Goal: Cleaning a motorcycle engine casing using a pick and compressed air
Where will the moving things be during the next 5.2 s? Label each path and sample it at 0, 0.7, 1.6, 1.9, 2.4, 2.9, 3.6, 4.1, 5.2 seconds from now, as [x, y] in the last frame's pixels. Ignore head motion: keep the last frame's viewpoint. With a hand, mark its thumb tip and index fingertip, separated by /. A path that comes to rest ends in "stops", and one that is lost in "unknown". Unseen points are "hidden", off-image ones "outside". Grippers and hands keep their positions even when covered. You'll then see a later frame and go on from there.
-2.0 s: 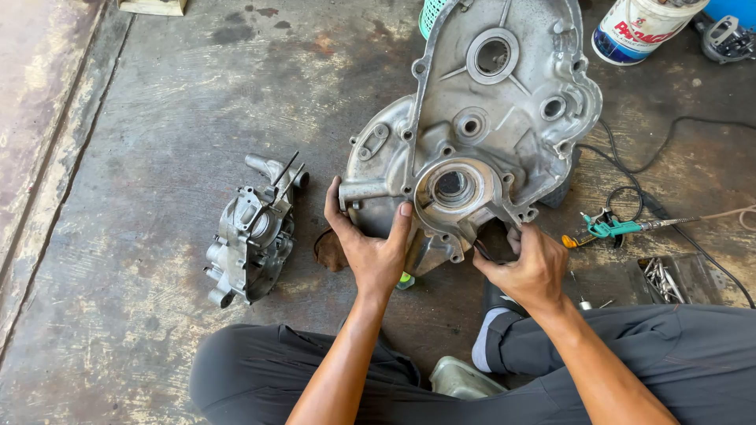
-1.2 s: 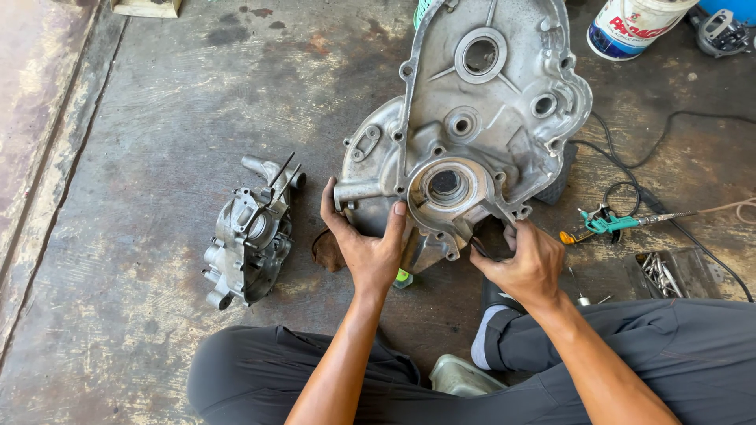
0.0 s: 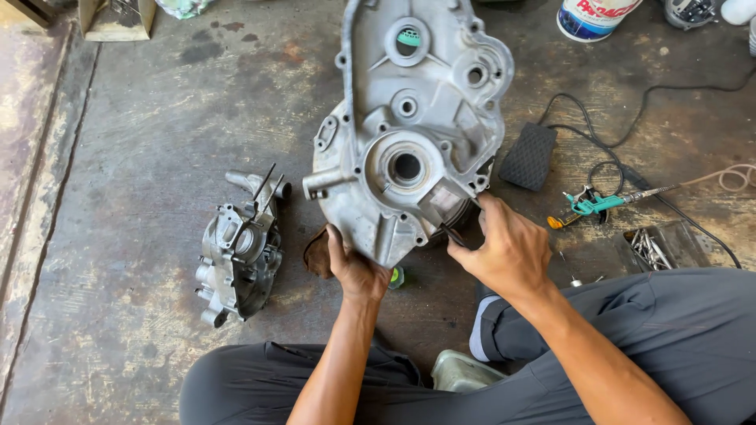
large aluminium engine casing half: [408, 124] [402, 163] [396, 176] [389, 177] [395, 176] [359, 167] [346, 159] [351, 158] [360, 147]
left hand: [324, 226]/[350, 206] [419, 185]/[405, 185] [343, 173]/[377, 173] [348, 178]/[371, 178] [350, 177]/[374, 176] [386, 157]/[369, 164] [407, 165]/[371, 152] [410, 165]/[371, 153] [393, 171]/[372, 155]
right hand: [443, 228]/[479, 203] [421, 250]/[436, 239] [416, 286]/[422, 252] [398, 275]/[393, 270] [400, 276]/[395, 275] [436, 238]/[448, 234] [467, 189]/[471, 175] [497, 174]/[478, 172] [467, 201]/[471, 207]

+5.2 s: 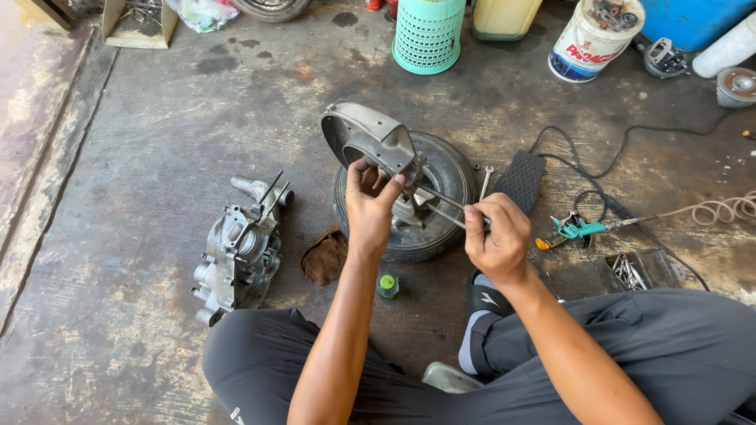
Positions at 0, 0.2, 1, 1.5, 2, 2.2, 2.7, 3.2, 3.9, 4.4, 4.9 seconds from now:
large aluminium engine casing half: [373, 150] [380, 146] [375, 143] [383, 164] [359, 183] [360, 188] [366, 185] [359, 183] stops
silver rotary tool with black flexible shaft: [557, 298] [557, 298] [557, 298] [557, 298] [557, 298] [557, 298] [557, 298] [557, 298] [550, 319] [621, 177] [492, 146]
left hand: [398, 176]/[379, 160] [329, 157]/[373, 158] [369, 180]/[367, 175] [373, 213]/[371, 212] [366, 228]/[359, 240] [363, 238]/[344, 261] [374, 224]/[339, 215] [498, 228]/[499, 218] [540, 289]/[535, 285] [508, 215]/[506, 208] [451, 143]/[462, 136]
right hand: [467, 205]/[470, 211] [463, 203]/[471, 203] [452, 192]/[453, 194] [453, 216]/[449, 213] [441, 194]/[436, 196] [439, 193]/[439, 196] [453, 200]/[449, 195] [541, 197]/[544, 195] [544, 334]/[555, 336] [592, 194]/[605, 201] [481, 170]/[486, 152]

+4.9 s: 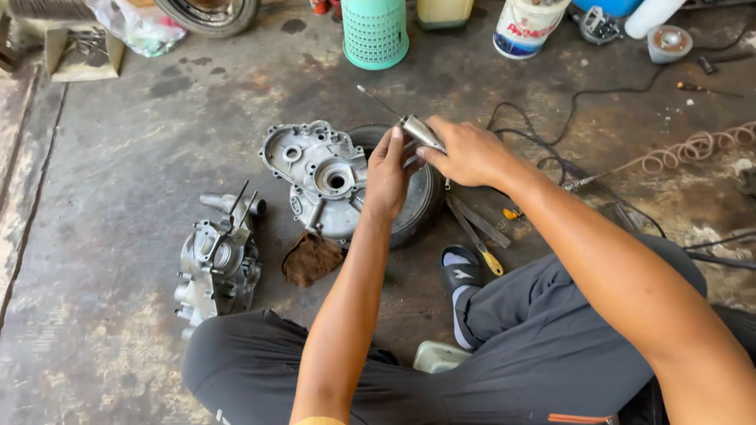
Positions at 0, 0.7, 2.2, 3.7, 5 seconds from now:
silver rotary tool with black flexible shaft: [423, 133] [454, 142] [481, 140] [539, 184] [387, 164]
black foot pedal: [484, 155] [484, 155] [484, 155] [456, 169] hidden
flat metal files, one with a yellow handle: [476, 229] [476, 229] [461, 235] [513, 230] [513, 230]
left hand: [397, 131]/[407, 122] [386, 215]/[354, 174] [478, 242]/[456, 252] [466, 205]/[431, 169] [377, 181]/[409, 184]
right hand: [427, 153]/[431, 134] [448, 155]/[453, 134] [479, 162]/[495, 156] [530, 193]/[535, 196] [391, 176]/[407, 160]

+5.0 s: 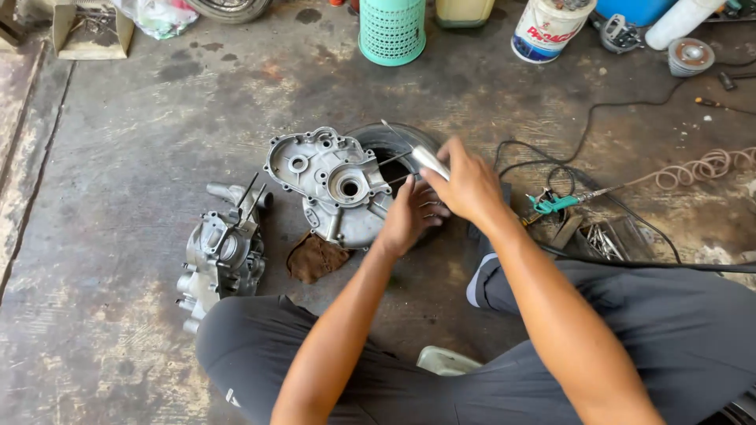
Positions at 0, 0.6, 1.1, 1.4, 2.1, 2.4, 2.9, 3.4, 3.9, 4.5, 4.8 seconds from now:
silver rotary tool with black flexible shaft: [431, 163] [420, 135] [463, 168] [451, 211] [426, 216] stops
left hand: [410, 175]/[440, 180] [411, 126]/[421, 141] [462, 150]/[472, 162] [374, 185]/[367, 186] [386, 213]/[355, 178] [386, 207]/[346, 170] [381, 200]/[346, 168] [382, 204]/[357, 167] stops
right hand: [428, 173]/[444, 157] [495, 172]/[549, 128] [443, 177]/[461, 135] [442, 217]/[448, 191] [417, 213]/[418, 199] stops

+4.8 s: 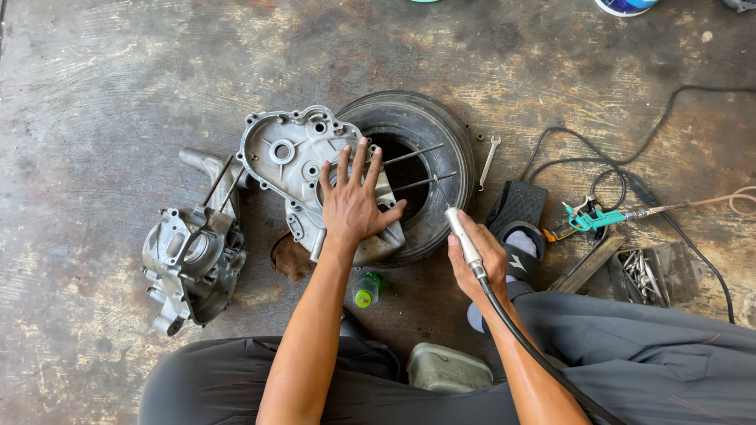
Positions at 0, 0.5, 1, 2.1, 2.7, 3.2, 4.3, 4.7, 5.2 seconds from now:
silver rotary tool with black flexible shaft: [463, 238] [464, 237] [458, 240] [456, 240] [449, 242] [447, 244] [452, 240] [443, 244] [443, 244]
right hand: [453, 236]/[457, 211] [452, 235]/[458, 210] [446, 239]/[452, 212] [443, 238]/[449, 211] [438, 242]/[442, 215] [434, 242]/[438, 216] [441, 239]/[445, 212] [430, 244]/[435, 217] [431, 242]/[435, 218]

